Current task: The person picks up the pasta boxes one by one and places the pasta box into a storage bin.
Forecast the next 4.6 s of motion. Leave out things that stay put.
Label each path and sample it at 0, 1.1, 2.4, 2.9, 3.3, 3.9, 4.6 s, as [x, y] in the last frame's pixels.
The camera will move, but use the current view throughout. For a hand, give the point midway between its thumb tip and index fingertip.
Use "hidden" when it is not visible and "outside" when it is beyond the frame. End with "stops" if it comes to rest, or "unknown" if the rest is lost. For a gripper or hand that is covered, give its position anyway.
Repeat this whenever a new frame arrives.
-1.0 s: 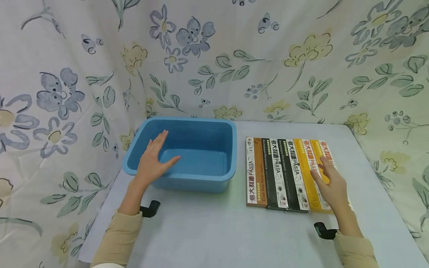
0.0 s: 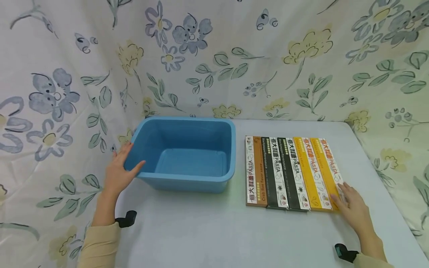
yellow and white pasta box: [328, 171] [330, 171] [333, 161] [325, 157] [313, 151] [290, 147] [267, 144]
right hand: [337, 190] [340, 191] [348, 186] [342, 181] [332, 176] [316, 170] [293, 165]

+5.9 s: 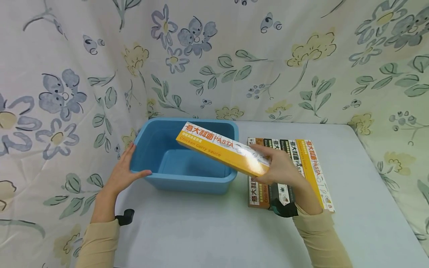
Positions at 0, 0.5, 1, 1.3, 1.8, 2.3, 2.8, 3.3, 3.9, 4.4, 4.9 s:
yellow and white pasta box: [223, 150] [203, 151] [198, 154] [195, 157] [189, 159] [186, 163] [184, 164] [190, 171] stops
right hand: [251, 163] [232, 159] [220, 156] [212, 156] [199, 157] [191, 161] [186, 162] [192, 167] [192, 161] [204, 143] [245, 134]

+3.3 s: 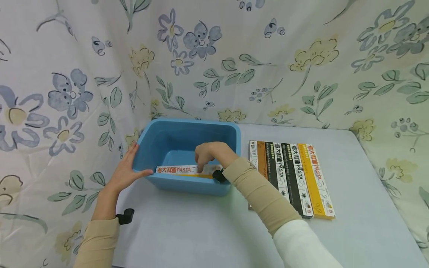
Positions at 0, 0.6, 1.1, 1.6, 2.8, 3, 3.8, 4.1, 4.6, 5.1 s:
right hand: [194, 168] [194, 162] [207, 144] [247, 136] [325, 172] [331, 180] [328, 198] stops

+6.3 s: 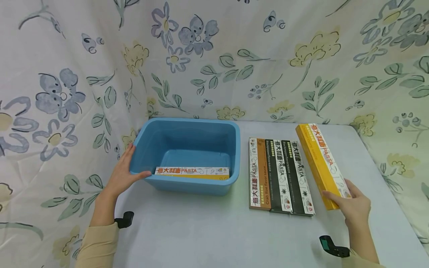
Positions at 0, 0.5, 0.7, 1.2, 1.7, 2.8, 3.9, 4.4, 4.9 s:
yellow and white pasta box: [323, 165] [318, 160] [315, 157] [301, 155] [287, 154] [255, 148] [223, 143] [208, 138] [196, 141]
right hand: [338, 185] [336, 180] [333, 179] [320, 175] [310, 174] [279, 163] [248, 151] [233, 139] [214, 138]

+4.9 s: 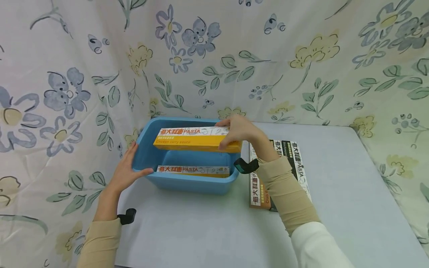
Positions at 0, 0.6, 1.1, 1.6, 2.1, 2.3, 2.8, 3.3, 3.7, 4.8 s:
yellow and white pasta box: [198, 139] [194, 143] [192, 145] [190, 150] [187, 151] [188, 151] [196, 157] stops
right hand: [216, 137] [204, 138] [200, 141] [195, 147] [192, 148] [196, 149] [196, 142] [200, 133] [217, 122] [268, 150]

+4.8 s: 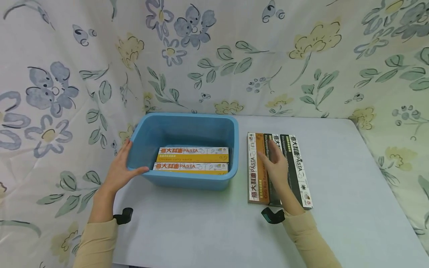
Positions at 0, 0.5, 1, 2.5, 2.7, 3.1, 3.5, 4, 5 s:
black and white pasta box: [296, 170] [296, 170] [295, 168] [297, 170] [298, 170] [301, 169] [302, 163] [298, 160] [275, 151]
right hand: [266, 146] [281, 159] [298, 176] [306, 190] [307, 190] [310, 188] [312, 183] [310, 178] [290, 171]

